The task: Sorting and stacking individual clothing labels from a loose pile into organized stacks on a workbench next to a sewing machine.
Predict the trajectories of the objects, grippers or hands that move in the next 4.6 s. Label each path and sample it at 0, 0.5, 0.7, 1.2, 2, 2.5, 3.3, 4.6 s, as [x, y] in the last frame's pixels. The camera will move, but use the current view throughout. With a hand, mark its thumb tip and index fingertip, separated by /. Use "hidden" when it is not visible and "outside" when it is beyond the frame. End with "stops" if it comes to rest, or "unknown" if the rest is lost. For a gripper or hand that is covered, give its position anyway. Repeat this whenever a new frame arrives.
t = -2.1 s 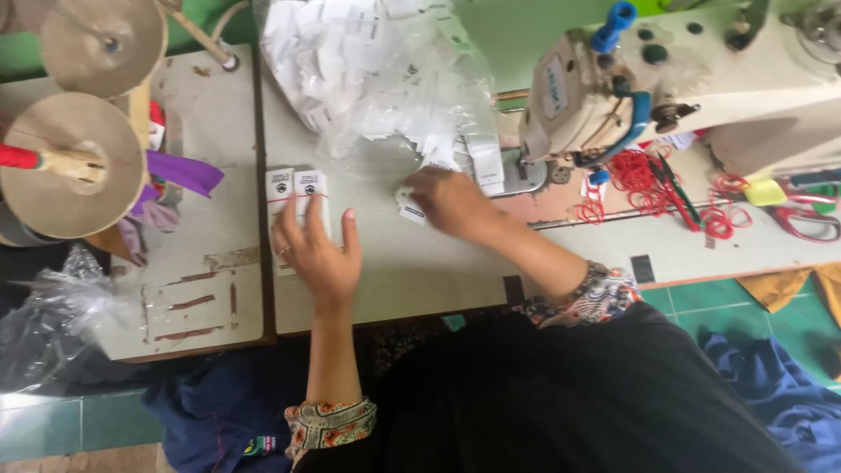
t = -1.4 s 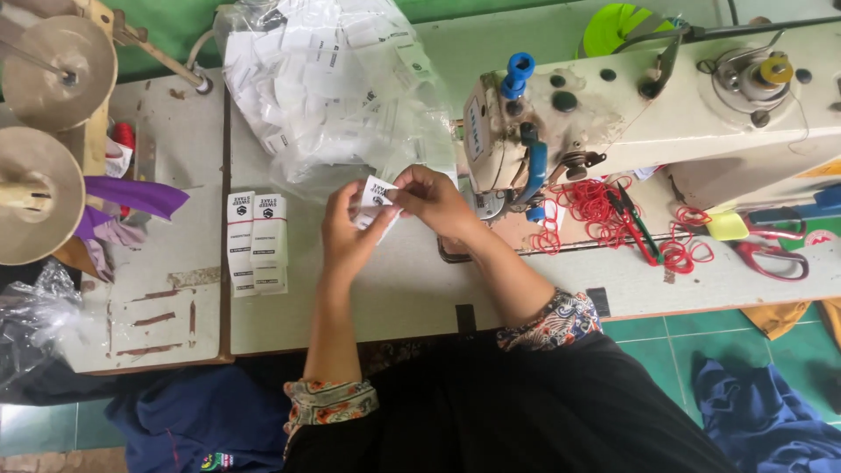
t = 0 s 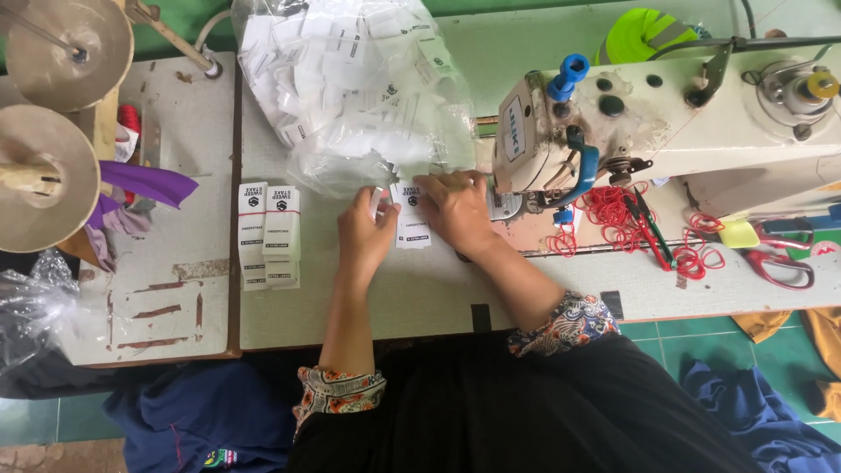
stack of white clothing labels: [381, 205] [376, 200] [362, 197] [365, 209] [376, 223] [371, 222] [359, 222] [368, 225]
left hand: [393, 207]/[385, 198] [401, 202]/[388, 186] [394, 195]/[384, 189] [398, 198]/[386, 196] [361, 176]/[387, 184] [358, 185]/[386, 175] [338, 189]/[341, 180] [345, 186]/[359, 171]
right hand: [426, 198]/[417, 186] [419, 199]/[415, 195] [413, 195]/[408, 190] [417, 190]/[412, 193] [400, 204]/[404, 176] [369, 210]/[373, 179] [396, 222]/[423, 213] [368, 199]/[372, 194]

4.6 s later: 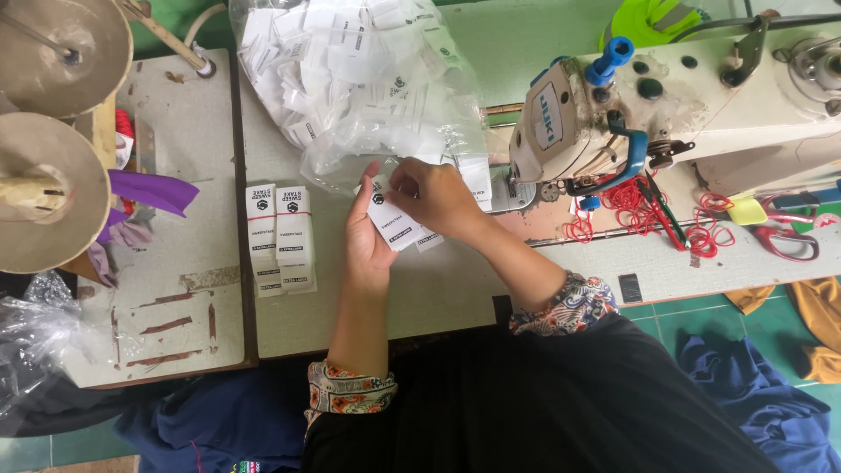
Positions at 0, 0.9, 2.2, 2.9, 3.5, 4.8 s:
stack of white clothing labels: [390, 218] [375, 218] [377, 213] [376, 216] [373, 218] [381, 217]
loose bunch of white labels: hidden hidden hidden [414, 176] [424, 206] [437, 216]
left hand: [363, 179]/[376, 163] [355, 180]/[358, 168] [350, 183]/[357, 168] [350, 182]/[359, 169] [347, 183]/[357, 172] [361, 178]/[369, 168]
right hand: [392, 191]/[395, 185] [417, 207]/[419, 198] [391, 154]/[407, 121] [436, 166]/[441, 127] [427, 192]/[419, 173] [445, 219]/[438, 223]

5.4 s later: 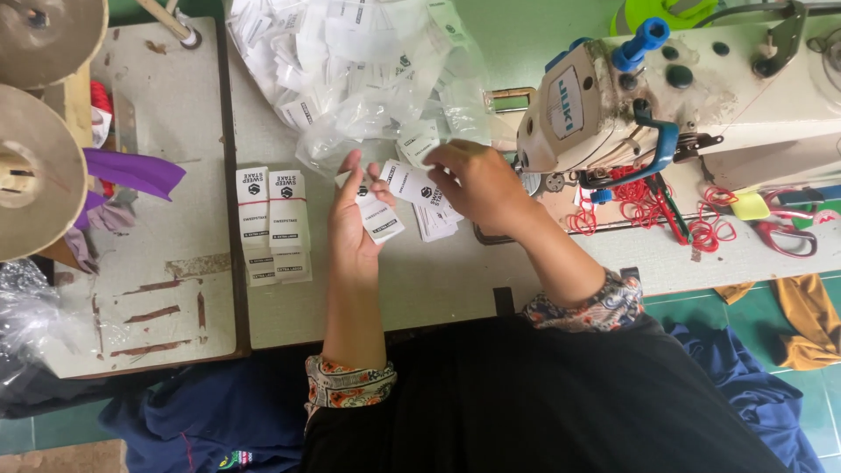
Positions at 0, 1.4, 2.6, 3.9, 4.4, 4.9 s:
stack of white clothing labels: [374, 210] [386, 199] [394, 207] [373, 201] [363, 205] [373, 195]
white printed label: hidden hidden hidden [449, 186] [449, 186] [430, 204]
left hand: [356, 167]/[355, 155] [435, 189]/[411, 182] [428, 180]/[408, 173] [353, 167]/[349, 153] [340, 165]/[341, 156] [410, 182]/[381, 157]
right hand: [434, 170]/[426, 165] [432, 170]/[425, 163] [435, 188]/[424, 164] [398, 235]/[396, 200] [440, 197]/[449, 168] [439, 209]/[439, 200]

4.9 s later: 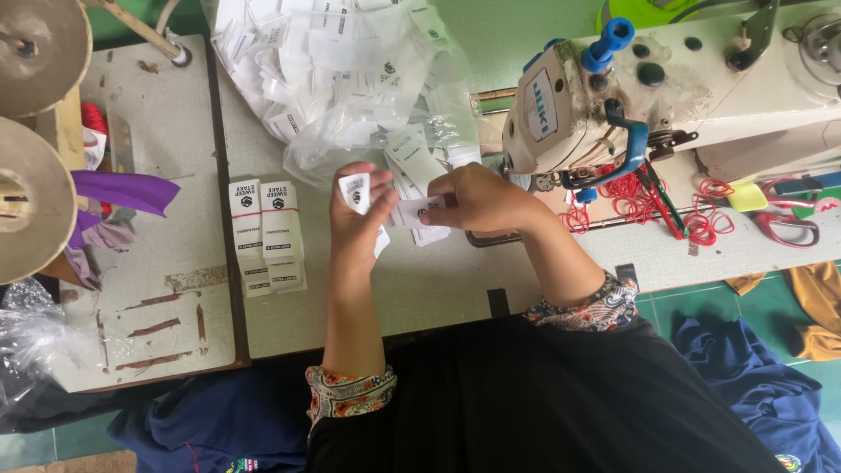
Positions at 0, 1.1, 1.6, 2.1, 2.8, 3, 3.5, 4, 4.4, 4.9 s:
stack of white clothing labels: [360, 204] [375, 217] [360, 216] [355, 217] [345, 215] [336, 214] [334, 214] [351, 215] [353, 214] [361, 218]
loose bunch of white labels: [423, 204] [423, 204] [423, 204] [423, 204] [423, 204] [423, 204] [418, 199] [400, 214] stops
white printed label: [418, 210] [379, 206] hidden hidden hidden hidden hidden hidden hidden hidden
left hand: [396, 189]/[367, 165] [330, 168]/[369, 162] [337, 175]/[341, 164] [329, 176]/[339, 166] [313, 177]/[322, 161] [302, 180]/[309, 159] [294, 181]/[299, 159] [327, 176]/[329, 160] [331, 174]/[334, 161] [348, 172]/[347, 161]
right hand: [426, 214]/[427, 205] [383, 205]/[379, 176] [433, 184]/[442, 164] [421, 192]/[420, 183] [410, 198]/[396, 202] [415, 203]/[403, 206] [400, 209]/[405, 187] [422, 196]/[437, 176] [426, 192]/[430, 180] [420, 187]/[424, 182]

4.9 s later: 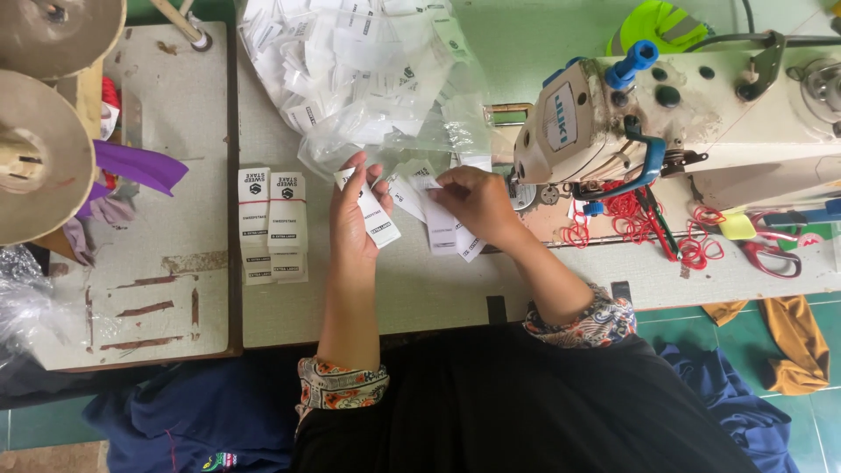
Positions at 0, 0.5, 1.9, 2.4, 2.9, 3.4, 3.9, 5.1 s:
stack of white clothing labels: [371, 213] [377, 212] [379, 220] [393, 229] [397, 230] [389, 225] [392, 227] [371, 216]
white printed label: [438, 210] [382, 209] hidden hidden hidden hidden hidden hidden
left hand: [363, 166]/[361, 156] [334, 161]/[361, 147] [356, 171]/[360, 162] [407, 179]/[393, 168] [411, 176]/[387, 170] [379, 161]/[375, 168] [401, 171]/[372, 159] [340, 165]/[352, 160]
right hand: [433, 187]/[437, 183] [369, 191]/[388, 177] [432, 206]/[440, 180] [437, 192]/[432, 178] [452, 207]/[452, 188] [445, 174]/[426, 166] [427, 199]/[422, 166] [438, 203]/[440, 180]

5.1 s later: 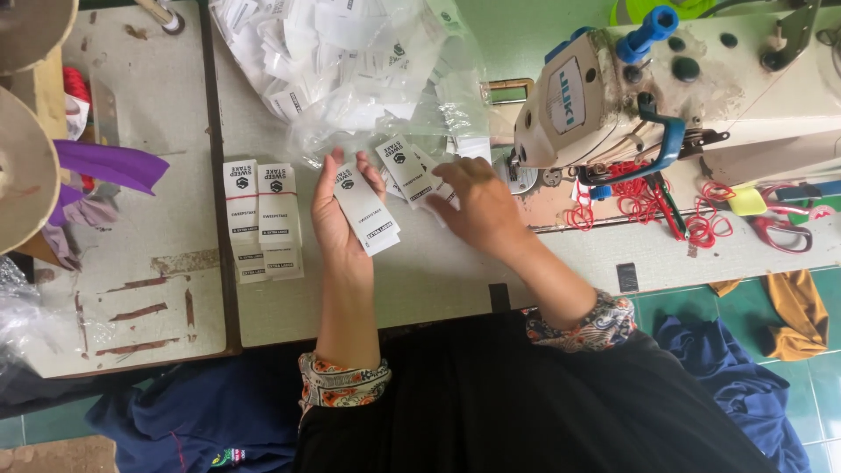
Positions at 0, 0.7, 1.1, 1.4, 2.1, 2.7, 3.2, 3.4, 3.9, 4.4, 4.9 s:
stack of white clothing labels: [364, 210] [371, 216] [377, 223] [381, 225] [380, 216] [372, 216] stops
white printed label: [403, 168] [395, 169] [404, 176] [405, 180] [372, 201] hidden hidden hidden hidden hidden hidden
white printed label: hidden hidden hidden hidden hidden [421, 177] [421, 177] [417, 177] [394, 176] hidden hidden
left hand: [328, 158]/[341, 152] [350, 160]/[353, 159] [365, 158]/[362, 154] [386, 167]/[372, 157] [331, 157]/[349, 149] [339, 159]/[350, 153] [347, 162]/[355, 156] [346, 162]/[354, 156] [328, 156]/[352, 151] [340, 161]/[344, 153] [340, 163]/[345, 156]
right hand: [433, 195]/[434, 171] [410, 188]/[408, 163] [409, 199]/[408, 168] [414, 192]/[412, 162] [377, 198]/[380, 161] [459, 185]/[454, 165] [433, 185]/[434, 167] [432, 185]/[432, 168] [405, 177]/[403, 157] [429, 180]/[438, 158] [431, 199]/[437, 170]

